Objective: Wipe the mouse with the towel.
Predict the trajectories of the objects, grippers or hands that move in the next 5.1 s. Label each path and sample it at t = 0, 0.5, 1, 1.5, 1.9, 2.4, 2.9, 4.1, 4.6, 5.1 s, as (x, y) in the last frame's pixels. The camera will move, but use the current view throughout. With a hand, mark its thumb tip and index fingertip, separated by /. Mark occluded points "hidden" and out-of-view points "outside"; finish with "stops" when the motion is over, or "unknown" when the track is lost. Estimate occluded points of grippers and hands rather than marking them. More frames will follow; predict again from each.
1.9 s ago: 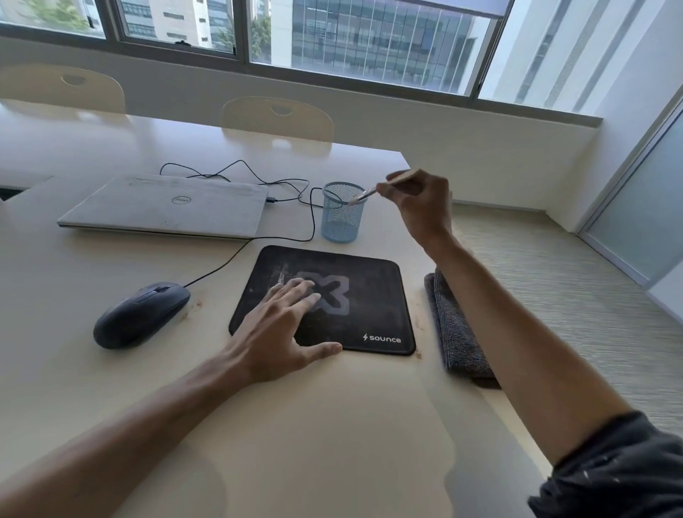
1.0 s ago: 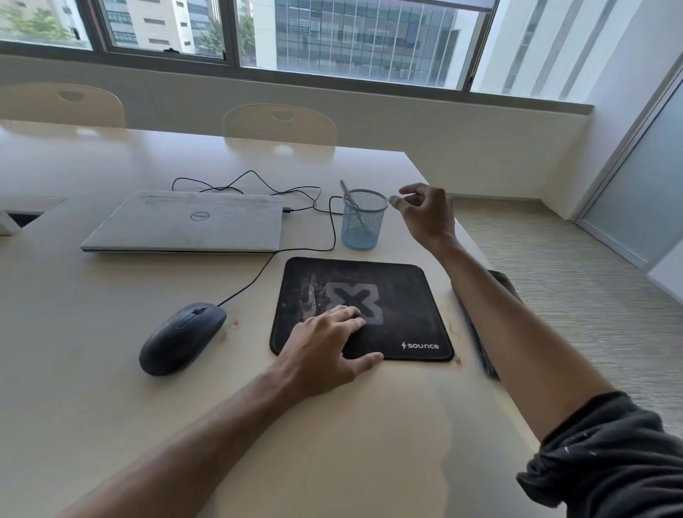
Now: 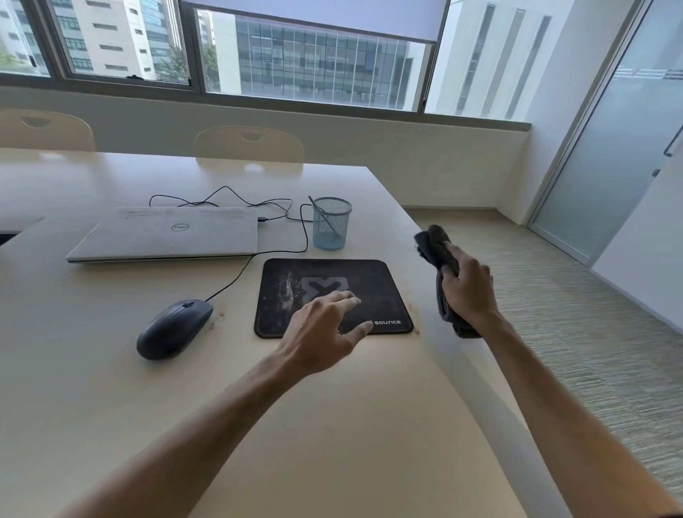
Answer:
dark grey folded towel: (445, 280) (384, 276) (294, 289) (203, 293) (185, 307) (209, 284) (222, 288) (238, 287) (245, 297) (187, 316)
left hand: (371, 323)/(359, 295) (375, 288)/(369, 259) (213, 309)/(205, 291) (175, 344)/(149, 338) (172, 341)/(157, 339) (177, 342)/(151, 349) (177, 341)/(153, 346) (178, 341)/(153, 345) (179, 340)/(151, 348) (175, 341)/(157, 338)
right hand: (449, 266)/(445, 242) (401, 245)/(353, 245) (291, 268)/(288, 261) (211, 287)/(173, 268) (182, 324)/(147, 320) (198, 281)/(169, 278) (212, 283)/(184, 276) (218, 286)/(190, 285) (220, 299)/(201, 295) (157, 321)/(142, 304)

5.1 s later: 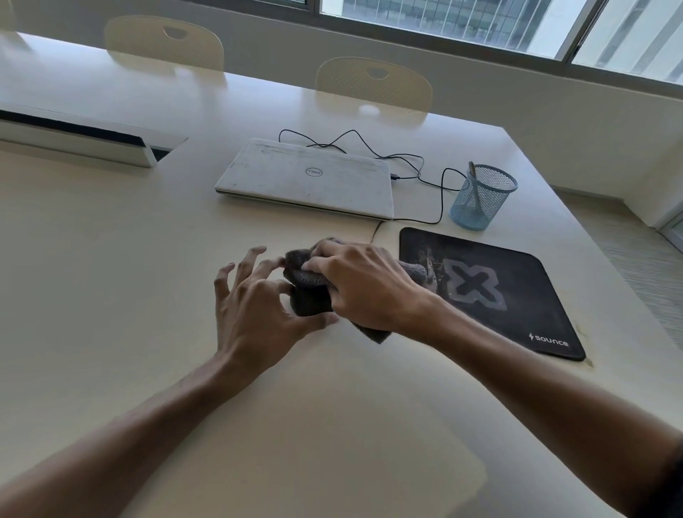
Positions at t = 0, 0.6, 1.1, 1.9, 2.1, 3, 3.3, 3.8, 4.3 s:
dark grey folded towel: (347, 286) (353, 287) (381, 270) (354, 294) (354, 309) (354, 322) (374, 324) (391, 316) (396, 306)
left hand: (337, 312)/(306, 297) (339, 312)/(300, 301) (338, 315)/(294, 305) (313, 326)/(326, 266) (311, 325)/(326, 263) (309, 325)/(324, 257) (318, 319)/(327, 257) stops
right hand: (316, 284)/(299, 260) (325, 277)/(297, 258) (368, 243)/(340, 210) (340, 305)/(315, 284) (337, 319)/(311, 304) (338, 356)/(321, 312) (348, 323)/(325, 272) (358, 284)/(356, 273) (365, 269)/(355, 254)

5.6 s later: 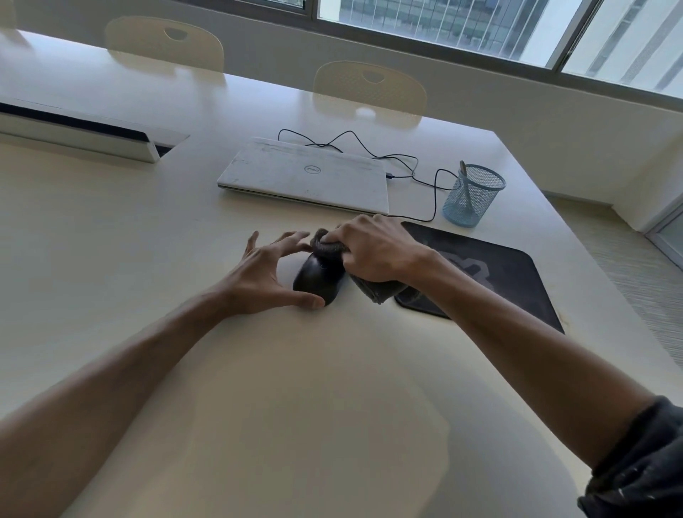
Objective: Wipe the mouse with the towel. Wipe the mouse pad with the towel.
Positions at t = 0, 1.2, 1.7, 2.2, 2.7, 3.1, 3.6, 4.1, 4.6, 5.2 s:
dark grey folded towel: (365, 269) (345, 290) (348, 305) (375, 311) (385, 304) (379, 272) (419, 257) (474, 252) (460, 247) (475, 279)
left hand: (322, 302)/(309, 228) (314, 305)/(326, 254) (302, 301)/(328, 246) (319, 306)/(329, 245) (319, 303)/(327, 245) (319, 303)/(325, 246) (329, 284)/(325, 229) (406, 250)/(411, 222) (409, 265)/(411, 231) (409, 269)/(405, 229)
right hand: (340, 249)/(320, 242) (309, 299)/(294, 290) (312, 317)/(297, 296) (349, 300)/(328, 256) (352, 271)/(342, 254) (351, 252)/(338, 245) (414, 239)/(407, 200) (462, 229)/(446, 206) (426, 235)/(420, 218) (444, 270)/(417, 258)

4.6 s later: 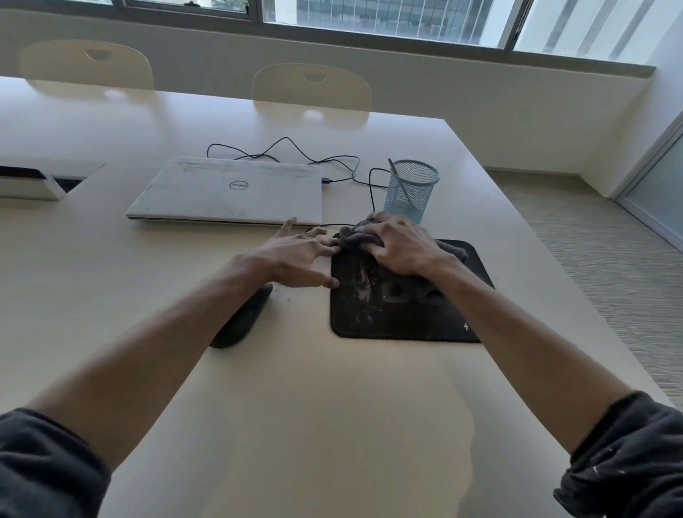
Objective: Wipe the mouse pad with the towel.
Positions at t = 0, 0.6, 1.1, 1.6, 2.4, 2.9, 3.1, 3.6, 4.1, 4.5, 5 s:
dark grey folded towel: (397, 251) (410, 286) (421, 264) (423, 268) (396, 254) (409, 302) (415, 316) (424, 312) (424, 310) (410, 336) (408, 313)
left hand: (341, 278)/(344, 240) (340, 284)/(338, 239) (342, 283)/(343, 243) (342, 283)/(343, 243) (340, 290)/(338, 236) (330, 294)/(334, 239) (340, 282)/(333, 247) (339, 300)/(335, 236) (355, 312)/(347, 270) (352, 317)/(343, 289) (356, 320)/(343, 271)
right hand: (359, 243)/(354, 224) (376, 281)/(349, 270) (383, 252)/(364, 236) (382, 250)/(360, 236) (355, 238)/(348, 228) (358, 301)/(336, 286) (365, 309)/(335, 300) (362, 312)/(343, 298) (399, 263)/(375, 246) (348, 310)/(343, 286) (372, 284)/(355, 273)

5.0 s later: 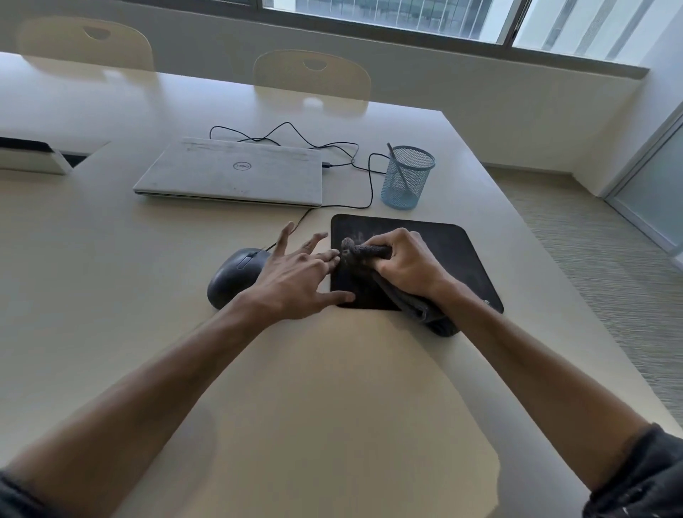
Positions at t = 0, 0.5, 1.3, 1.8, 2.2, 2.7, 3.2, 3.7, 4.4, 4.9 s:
dark grey folded towel: (403, 286) (417, 288) (417, 289) (409, 305) (493, 333) (440, 307) (382, 273) (443, 261) (465, 253) (466, 254)
right hand: (370, 259)/(355, 248) (375, 269)/(349, 263) (356, 285)/(342, 279) (343, 286)/(328, 270) (434, 292)/(426, 281) (385, 276)/(375, 258) (349, 242)/(340, 230) (421, 224)/(418, 221) (424, 220)/(427, 217) (434, 230)/(431, 221)

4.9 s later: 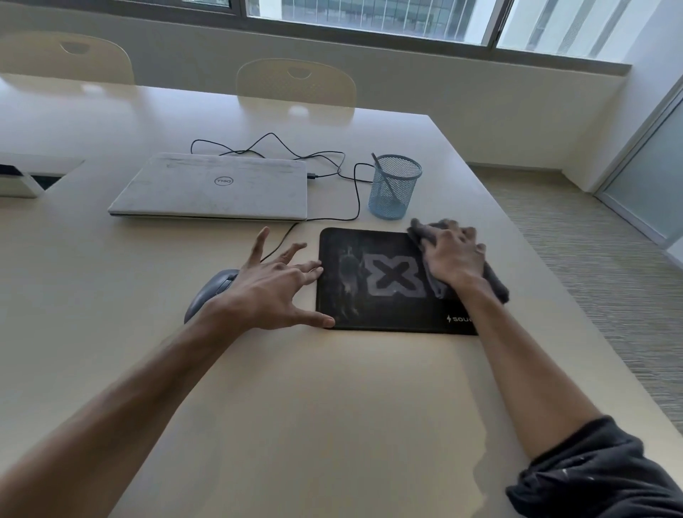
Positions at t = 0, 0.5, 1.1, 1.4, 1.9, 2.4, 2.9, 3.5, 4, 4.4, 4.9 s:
dark grey folded towel: (457, 264) (400, 259) (397, 258) (408, 309) (404, 260) (424, 306) (431, 309) (433, 302) (431, 304) (414, 274) (420, 273)
left hand: (336, 319)/(328, 258) (333, 254)/(330, 213) (329, 289)/(325, 231) (328, 291)/(327, 230) (332, 296)/(330, 229) stops
right hand: (424, 240)/(421, 230) (361, 227)/(356, 214) (345, 247)/(337, 234) (349, 300)/(337, 288) (354, 252)/(332, 237) (370, 303)/(355, 295) (366, 295)/(344, 278) (365, 299)/(346, 284) (361, 296)/(342, 276) (349, 259)/(342, 249) (359, 257)/(344, 240)

